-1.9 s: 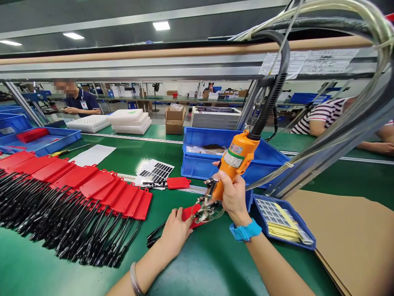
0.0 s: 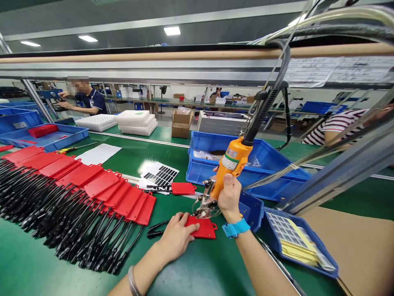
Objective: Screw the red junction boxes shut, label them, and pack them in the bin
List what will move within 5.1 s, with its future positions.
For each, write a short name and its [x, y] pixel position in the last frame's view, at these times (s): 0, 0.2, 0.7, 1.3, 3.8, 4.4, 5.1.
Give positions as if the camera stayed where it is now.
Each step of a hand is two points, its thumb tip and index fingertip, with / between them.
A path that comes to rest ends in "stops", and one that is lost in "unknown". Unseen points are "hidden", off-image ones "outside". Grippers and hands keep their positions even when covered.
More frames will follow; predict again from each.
orange electric screwdriver: [231, 166] [243, 163] [223, 161] [224, 169] [292, 181] [259, 182] [282, 184]
red junction box with cables: [200, 228] [200, 227] [207, 232] [207, 232] [184, 184] stops
red junction box with cables: hidden hidden hidden hidden [116, 179] [196, 230] [199, 232]
left hand: [192, 236]/[199, 225] [194, 237]/[201, 225] [200, 241]/[204, 223] [200, 241]/[204, 223] [114, 191]/[116, 180] [192, 244]/[197, 229] [194, 245]/[198, 230]
right hand: [224, 172]/[215, 171] [242, 167]/[223, 167] [221, 166]/[207, 163] [222, 175]/[208, 177] [283, 191]/[262, 187] [253, 191]/[231, 184] [276, 195]/[242, 183]

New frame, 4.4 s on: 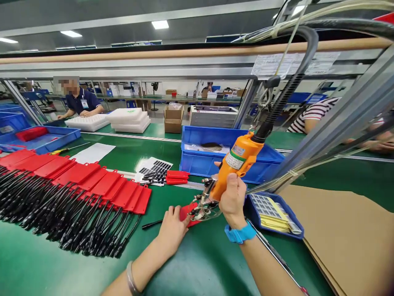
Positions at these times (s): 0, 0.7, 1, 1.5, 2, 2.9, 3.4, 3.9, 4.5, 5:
orange electric screwdriver: [235, 164] [251, 162] [233, 142] [213, 154] [231, 132] [199, 157] [233, 159] [224, 176] [287, 150] [271, 157]
red junction box with cables: [190, 215] [191, 216] [191, 216] [191, 216] [198, 215] [194, 215] [192, 213] [191, 211] [179, 173] [177, 173]
left hand: [186, 227]/[190, 214] [187, 228]/[191, 215] [185, 225]/[191, 215] [185, 225]/[191, 214] [192, 227]/[191, 211] [189, 225]/[192, 210] [193, 232]/[189, 215] [193, 230]/[189, 223] [171, 180]/[175, 172] [119, 182]/[116, 170]
right hand: [230, 172]/[214, 169] [245, 172]/[222, 166] [232, 148]/[214, 147] [212, 160]/[202, 161] [227, 143]/[208, 146] [196, 164]/[188, 166] [229, 169]/[209, 163] [216, 190]/[200, 188] [294, 162]/[250, 155] unknown

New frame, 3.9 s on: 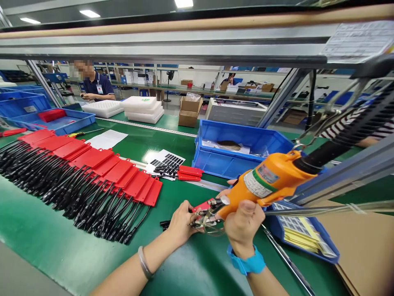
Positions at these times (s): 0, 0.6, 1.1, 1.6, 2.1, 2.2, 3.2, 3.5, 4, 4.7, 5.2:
orange electric screwdriver: [262, 183] [386, 163] [343, 169] [315, 173] [281, 168] [280, 169] [333, 143] [269, 146] [247, 157] [240, 149] [229, 157]
red junction box with cables: [204, 210] [194, 169] stops
red junction box with cables: hidden hidden hidden [121, 168] [200, 215] [201, 216] [203, 217] [204, 217] [203, 218] [211, 220] [207, 218]
left hand: [203, 229]/[199, 221] [184, 175]/[188, 167] [131, 171]/[128, 158] [124, 177]/[118, 167] [195, 230]/[199, 214] [194, 230]/[199, 215] [193, 227]/[201, 213] [193, 225]/[200, 213] [192, 225]/[200, 212] [201, 229]/[206, 215] [201, 227]/[206, 215]
right hand: [250, 198]/[225, 191] outside/[304, 161] unknown

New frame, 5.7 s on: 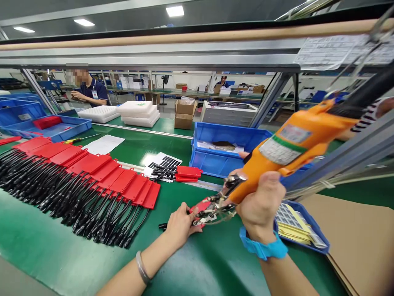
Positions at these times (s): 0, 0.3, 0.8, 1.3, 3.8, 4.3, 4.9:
orange electric screwdriver: [240, 167] [254, 174] [257, 186] [360, 153] [248, 137] stops
red junction box with cables: [188, 175] [188, 175] [188, 175] [188, 175] [165, 170] [218, 248] [219, 249]
red junction box with cables: [188, 171] [188, 171] [188, 171] [188, 171] [166, 165] [213, 241] [205, 239]
red junction box with cables: [202, 211] [201, 210] [201, 210] [190, 168] [165, 160] [205, 232] [173, 222]
red junction box with cables: [187, 179] [187, 179] [187, 179] [187, 179] [165, 175] [224, 264] [241, 261]
left hand: [201, 231]/[197, 214] [201, 232]/[197, 217] [196, 229]/[196, 213] [180, 175]/[185, 167] unknown

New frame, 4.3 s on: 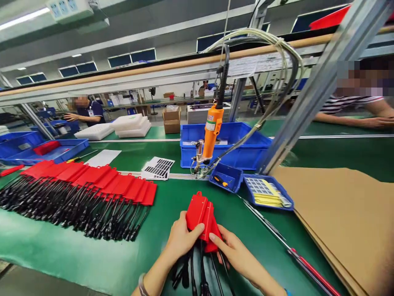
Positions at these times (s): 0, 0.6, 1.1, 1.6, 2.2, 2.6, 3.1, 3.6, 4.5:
red junction box with cables: [202, 217] [197, 218] [184, 215] stops
red junction box with cables: [196, 212] [170, 211] [170, 209] [169, 209] [167, 214] [167, 211] [167, 212] stops
red junction box with cables: [213, 234] [228, 230] [226, 226] [223, 222] [221, 218] [221, 219] [222, 220] [223, 223] [224, 224]
left hand: [202, 225]/[193, 216] [208, 237]/[191, 207] [189, 229]/[180, 209] [188, 238]/[186, 204] [173, 236]/[172, 199] [189, 243]/[184, 206] [191, 250]/[192, 218] [224, 273]/[217, 241] [210, 236]/[209, 225]
right hand: [208, 231]/[204, 229] [237, 239]/[234, 230] [223, 232]/[222, 223] [205, 241]/[204, 216] [205, 235]/[205, 211] [202, 238]/[201, 213] [213, 231]/[212, 210] [237, 239]/[231, 231] [228, 244]/[227, 226]

